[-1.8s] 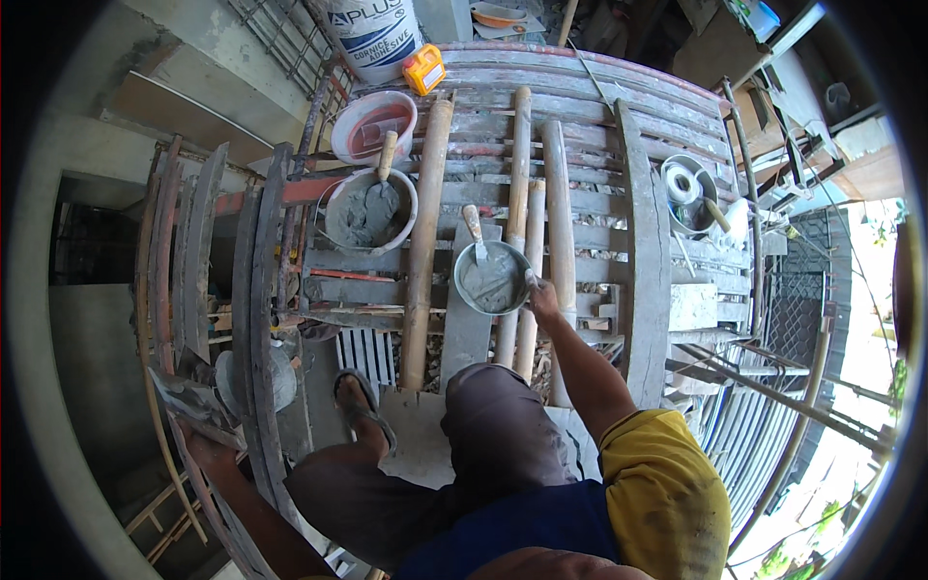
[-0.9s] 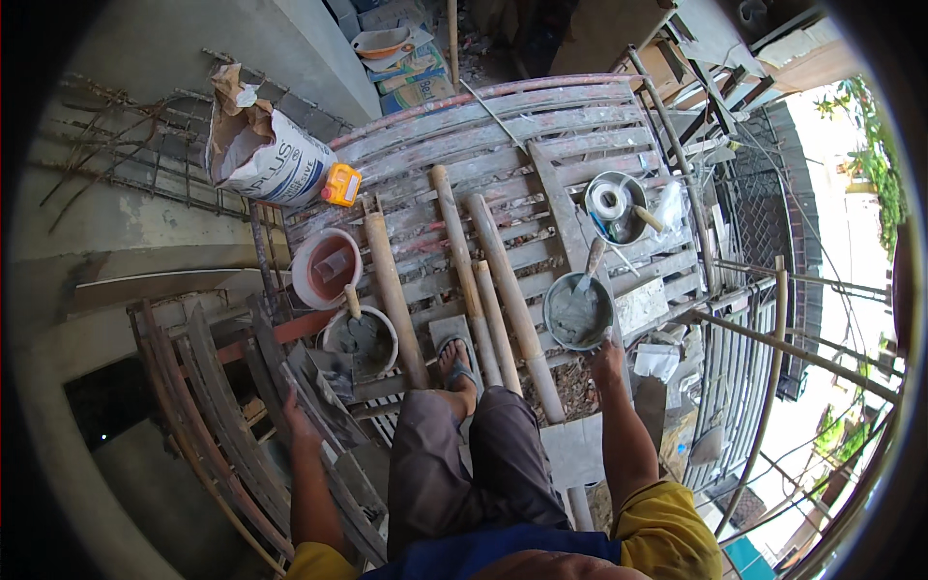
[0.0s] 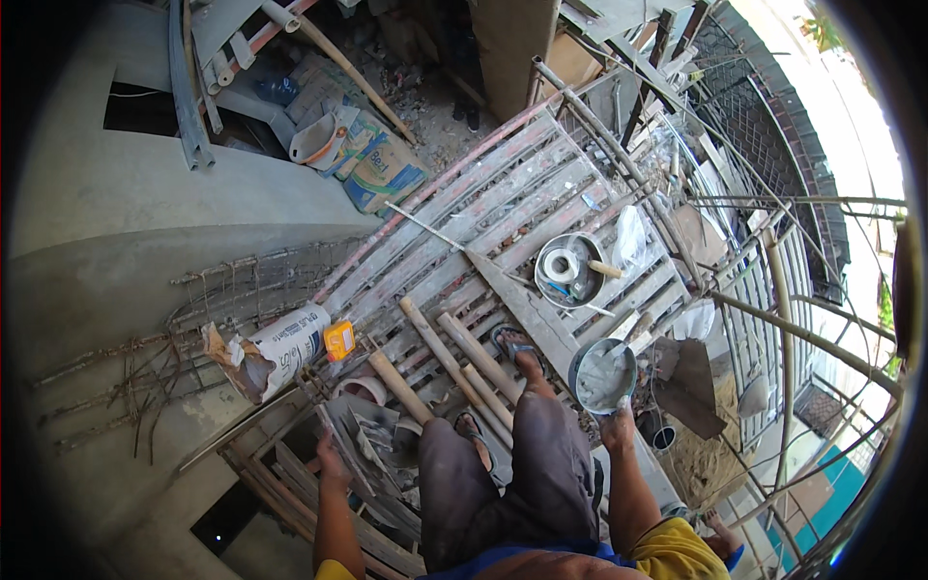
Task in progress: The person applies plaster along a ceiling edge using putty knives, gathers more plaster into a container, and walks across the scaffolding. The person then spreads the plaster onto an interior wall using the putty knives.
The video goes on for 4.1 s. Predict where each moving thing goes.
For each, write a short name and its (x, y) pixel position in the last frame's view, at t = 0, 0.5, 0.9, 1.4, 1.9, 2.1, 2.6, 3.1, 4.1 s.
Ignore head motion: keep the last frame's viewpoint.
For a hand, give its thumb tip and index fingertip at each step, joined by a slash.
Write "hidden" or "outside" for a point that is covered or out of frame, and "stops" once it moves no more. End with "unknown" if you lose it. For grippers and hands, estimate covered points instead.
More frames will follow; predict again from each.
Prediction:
small blue plaster pail: (602, 376) (601, 350) (580, 335) (581, 305) (689, 172) (710, 121) (712, 28) outside hidden
narrow wooden-handled trowel: (628, 338) (637, 317) (625, 323) (626, 294) (719, 163) (733, 111) (715, 18) outside hidden
wide putty knife with wooden grip: (345, 449) (296, 377) (252, 194) (336, 31) outside outside outside outside hidden
small flat metal putty blade: (374, 432) (323, 357) (285, 176) (370, 17) outside outside hidden hidden hidden
left hand: (323, 424)/(342, 415) (278, 343)/(304, 339) (245, 152)/(274, 160) (326, 2)/(352, 12) outside outside outside unknown
right hand: (620, 398)/(615, 384) (617, 381)/(612, 370) (580, 369)/(578, 358) (583, 338)/(581, 330) (711, 201)/(701, 195) (735, 146)/(727, 144) (736, 35)/(728, 46) outside unknown

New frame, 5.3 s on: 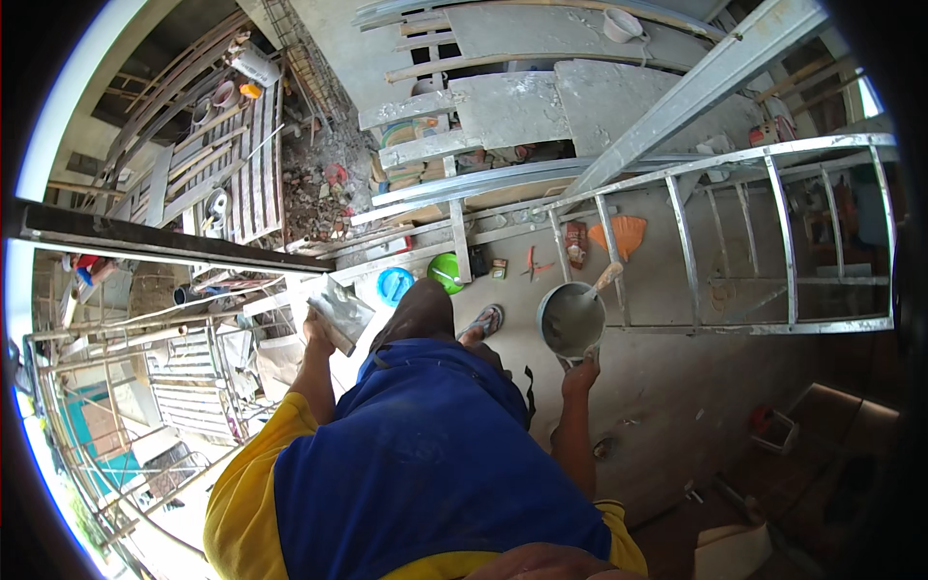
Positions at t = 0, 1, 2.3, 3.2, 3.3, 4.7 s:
small blue plaster pail: (571, 319) (547, 228) (619, 53) (589, 55) (589, 52) outside
narrow wooden-handled trowel: (600, 283) (545, 187) (630, 62) (590, 80) (591, 77) (584, 8)
wide putty knife with wooden grip: (334, 318) (347, 314) (353, 77) (471, 4) outside outside
small flat metal putty blade: hidden hidden hidden (486, 14) (485, 10) outside
left hand: (311, 306)/(326, 300) (320, 313)/(333, 302) (335, 59)/(350, 67) outside/(474, 5) outside outside
right hand: (591, 348)/(592, 338) (578, 251)/(572, 243) (637, 102)/(631, 107) (592, 91)/(590, 98) (592, 87)/(591, 94) (577, 5)/(576, 12)

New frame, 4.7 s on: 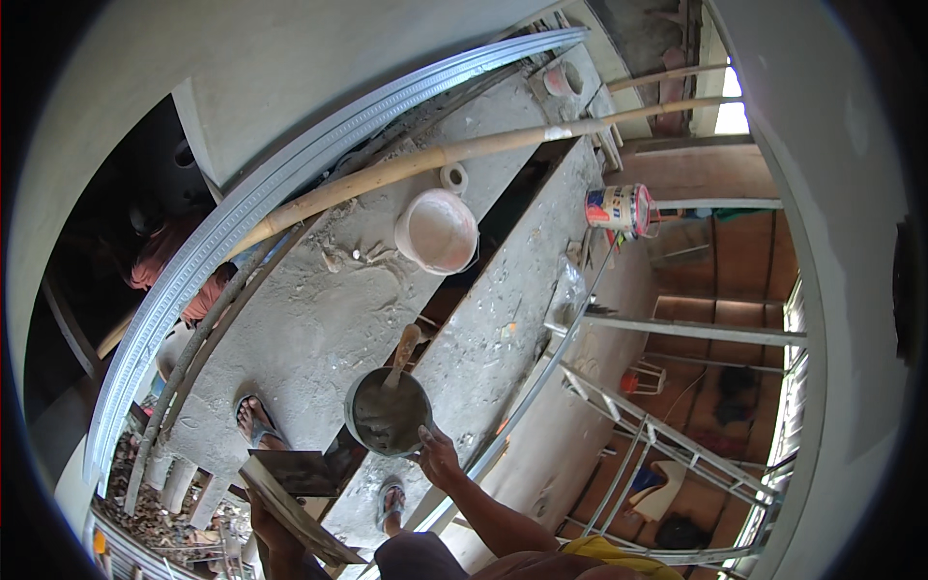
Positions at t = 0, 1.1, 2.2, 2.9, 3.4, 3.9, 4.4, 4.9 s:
small blue plaster pail: (389, 412) (366, 295) hidden (348, 273) stops
narrow wooden-handled trowel: (402, 352) (363, 252) hidden hidden hidden hidden (361, 241) (361, 241)
wide putty knife with wooden grip: (297, 512) (297, 377) (333, 212) (292, 193) (280, 186) (323, 199) (283, 188) (286, 199)
small flat metal putty blade: (297, 473) (305, 336) hidden (357, 144) (381, 102) (425, 127) (355, 185) (416, 189)
left hand: (247, 490)/(264, 471) (252, 348)/(273, 341) (304, 160)/(334, 170) (241, 139)/(296, 126) (231, 134)/(292, 122) (265, 144)/(316, 142) (269, 200)/(274, 181) (286, 206)/(284, 185)
right hand: (421, 429)/(412, 417) (401, 308)/(395, 303) (374, 242)/(374, 238) (381, 247)/(381, 245) (348, 202)/(350, 165) (400, 161)/(402, 144) (389, 199)/(375, 179) (435, 205)/(420, 177)

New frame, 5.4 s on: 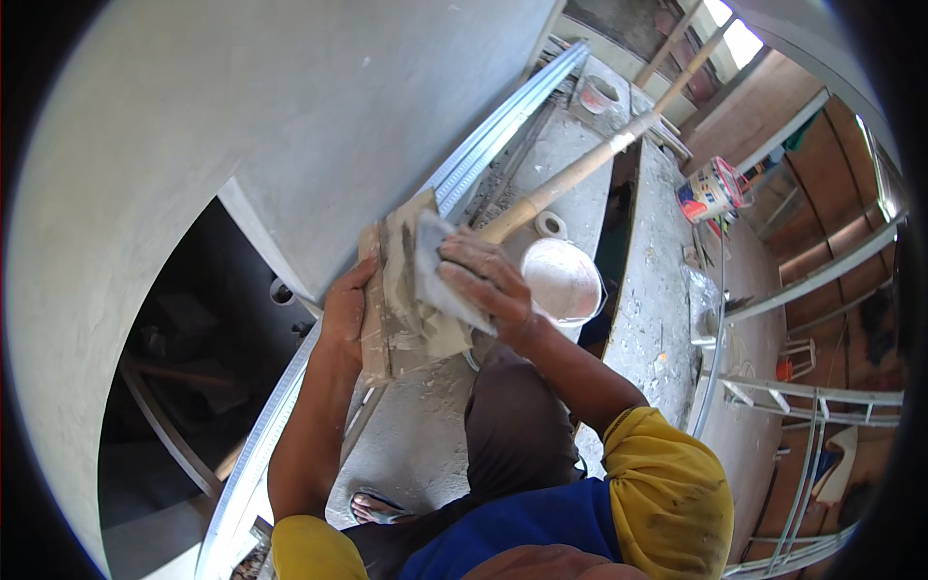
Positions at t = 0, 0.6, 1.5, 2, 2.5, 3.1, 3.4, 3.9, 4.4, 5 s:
wide putty knife with wooden grip: (403, 290) (367, 269) (136, 237) (138, 230) (148, 222) (158, 213) (215, 204) (241, 207) (156, 210) (114, 227)
small flat metal putty blade: (448, 273) (443, 249) hidden hidden hidden hidden hidden (240, 194) (266, 170) hidden
left hand: (370, 255)/(400, 252) (333, 220)/(343, 208) (104, 257)/(108, 220) (112, 253)/(120, 214) (123, 247)/(134, 210) (133, 235)/(143, 200) (152, 212)/(181, 170) (168, 194)/(212, 153) (132, 229)/(129, 193) (102, 264)/(100, 240)
right hand: (443, 300)/(438, 267) (479, 260)/(448, 254) unknown

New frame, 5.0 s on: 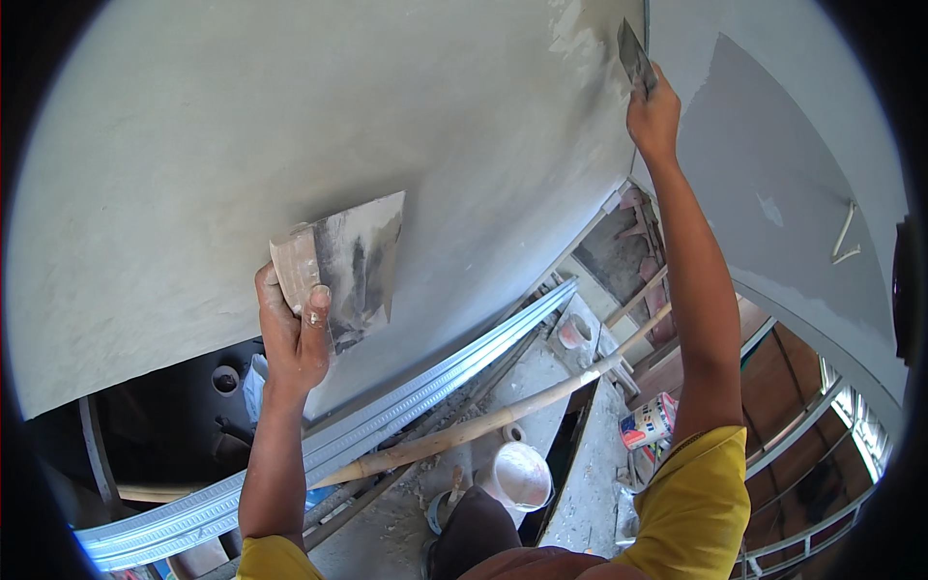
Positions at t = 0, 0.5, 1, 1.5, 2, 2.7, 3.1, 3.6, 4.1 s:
wide putty knife with wooden grip: (342, 273) (339, 275) (341, 278) (348, 275) (399, 314) (409, 320) (390, 298) stops
small flat metal putty blade: (635, 58) (597, 83) (565, 111) (652, 46) (490, 368) (535, 269) (665, 87) (651, 36) (605, 71)
left hand: (318, 288)/(296, 257) (316, 288)/(296, 253) (320, 294)/(298, 255) (325, 301)/(300, 263) (358, 286)/(363, 270) (388, 304)/(377, 274) (372, 297)/(357, 275) (381, 300)/(363, 279) (378, 289)/(361, 268)
right hand: (637, 83)/(640, 58) (595, 112)/(602, 66) (583, 133)/(583, 86) (650, 70)/(653, 47) (487, 371)/(472, 382) (564, 282)/(536, 261) (664, 103)/(664, 85) (643, 58)/(651, 44) (596, 95)/(613, 64)

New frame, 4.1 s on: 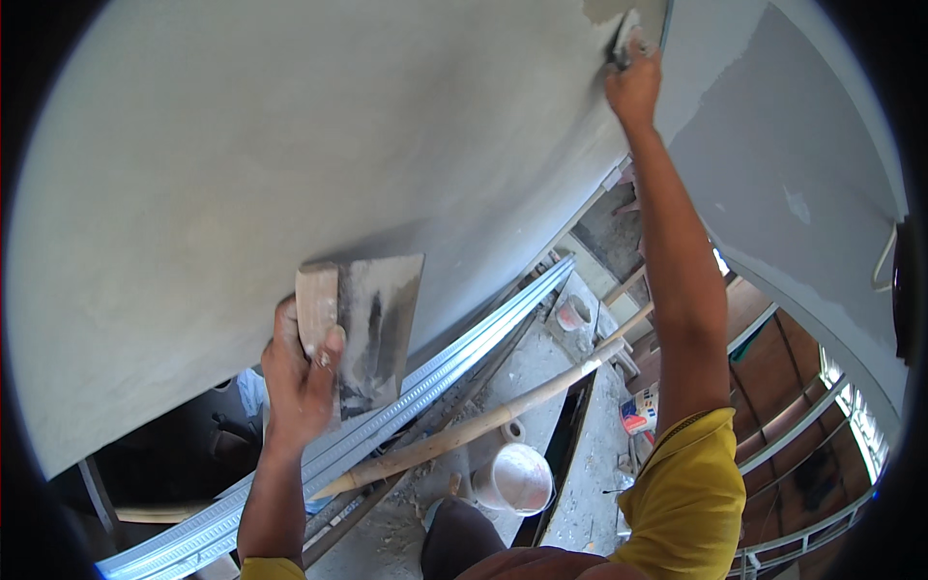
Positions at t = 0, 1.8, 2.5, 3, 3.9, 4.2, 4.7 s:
narrow wooden-handled trowel: (452, 487) (451, 486) (494, 522) stops
wide putty knife with wooden grip: (361, 332) (405, 533) (412, 532) (420, 535) stops
small flat metal putty blade: (626, 39) (442, 501) (484, 514) (488, 513) (457, 515) stops
left hand: (342, 328)/(323, 296) (391, 510)/(406, 516) (400, 507)/(416, 514) (406, 511)/(422, 518) stops
right hand: (615, 67)/(636, 31) (462, 499)/(457, 490) (496, 523)/(498, 515) (500, 521)/(505, 516) (463, 522)/(462, 511) (463, 517)/(462, 505) (455, 519)/(451, 511)

